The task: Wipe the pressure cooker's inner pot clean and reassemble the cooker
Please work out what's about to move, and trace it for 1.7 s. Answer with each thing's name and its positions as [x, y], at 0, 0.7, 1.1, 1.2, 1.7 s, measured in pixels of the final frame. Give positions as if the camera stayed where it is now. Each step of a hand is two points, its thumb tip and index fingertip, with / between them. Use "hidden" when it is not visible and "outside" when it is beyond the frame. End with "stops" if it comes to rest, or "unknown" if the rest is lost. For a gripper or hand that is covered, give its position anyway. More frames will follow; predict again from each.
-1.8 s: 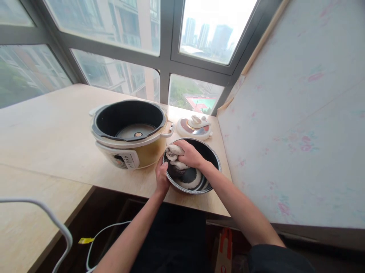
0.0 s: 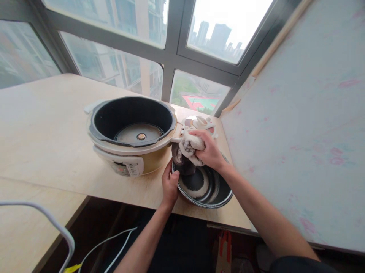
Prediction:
gray and white cleaning cloth: [189, 149] [207, 180] [197, 180] [196, 183] [210, 188]
right hand: [198, 149]/[191, 134] [222, 174]/[205, 170] [195, 168]/[194, 160] [185, 175]/[183, 166] [207, 186]/[197, 188]

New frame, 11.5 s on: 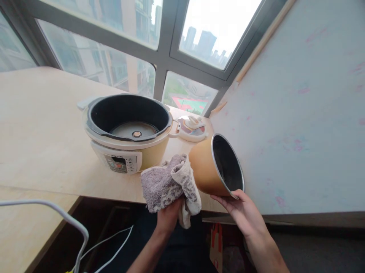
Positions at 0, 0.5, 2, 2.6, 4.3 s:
gold inner pot with black interior: [217, 167] [214, 165] [207, 164] [205, 163] [212, 171]
gray and white cleaning cloth: [171, 187] [177, 176] [171, 181] [177, 195] [179, 188]
left hand: [180, 192]/[175, 189] [182, 180]/[177, 178] [177, 180]/[172, 177] [188, 201]/[177, 195] [192, 190]/[188, 188]
right hand: [229, 192]/[230, 190] [220, 186]/[224, 186] [230, 174]/[232, 171] [198, 142]/[197, 136] [222, 182]/[224, 173]

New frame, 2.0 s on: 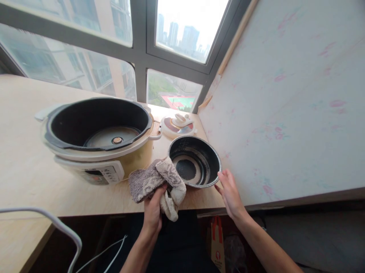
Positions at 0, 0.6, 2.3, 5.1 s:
gold inner pot with black interior: [194, 163] [195, 161] [199, 168] [189, 153]
gray and white cleaning cloth: [159, 186] [168, 199] [168, 192] [199, 189]
left hand: [165, 184]/[160, 181] [179, 203]/[167, 199] [182, 192]/[178, 190] [212, 200]/[199, 185]
right hand: [218, 171]/[221, 166] [185, 141]/[184, 134] [211, 180]/[214, 169] [229, 176]/[212, 168]

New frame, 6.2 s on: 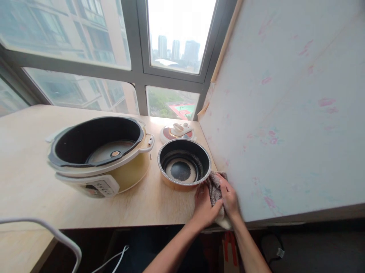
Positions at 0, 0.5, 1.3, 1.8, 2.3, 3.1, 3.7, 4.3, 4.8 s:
gold inner pot with black interior: [184, 164] [184, 164] [184, 164] [184, 164] [184, 164] [184, 163] [198, 150] [183, 117] [47, 96]
gray and white cleaning cloth: [217, 193] [212, 186] [213, 177] [215, 180] [216, 182] [210, 181] stops
left hand: [221, 200]/[214, 180] [213, 216]/[206, 190] [203, 213]/[205, 215] [196, 223]/[201, 217] [193, 220]/[201, 212] [160, 160]/[155, 156] [181, 155]/[168, 129] [153, 117]/[132, 56] outside
right hand: [218, 181]/[213, 177] [215, 175]/[211, 172] [214, 171]/[211, 170] [213, 170]/[209, 168] [213, 169]/[208, 166] [208, 147]/[202, 145] [221, 148]/[221, 137] [223, 130]/[231, 114] [111, 93]/[131, 77]

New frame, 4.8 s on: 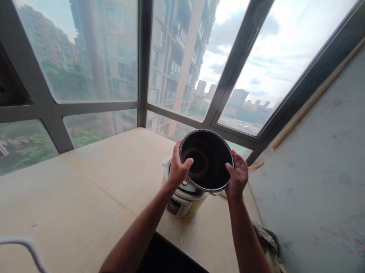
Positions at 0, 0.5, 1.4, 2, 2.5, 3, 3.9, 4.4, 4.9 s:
gold inner pot with black interior: [206, 161] [194, 165] [191, 172] [189, 176] [189, 175] [187, 175] [190, 181] [189, 185] [191, 184]
left hand: [191, 159]/[183, 140] [178, 164]/[173, 148] [174, 171]/[175, 158] [174, 173]/[170, 160] [174, 173]/[172, 161] [174, 174]/[170, 163] [178, 178]/[172, 168] stops
right hand: [227, 164]/[236, 156] [213, 164]/[219, 156] [210, 174]/[209, 160] [206, 178]/[205, 163] [209, 175]/[212, 167] unknown

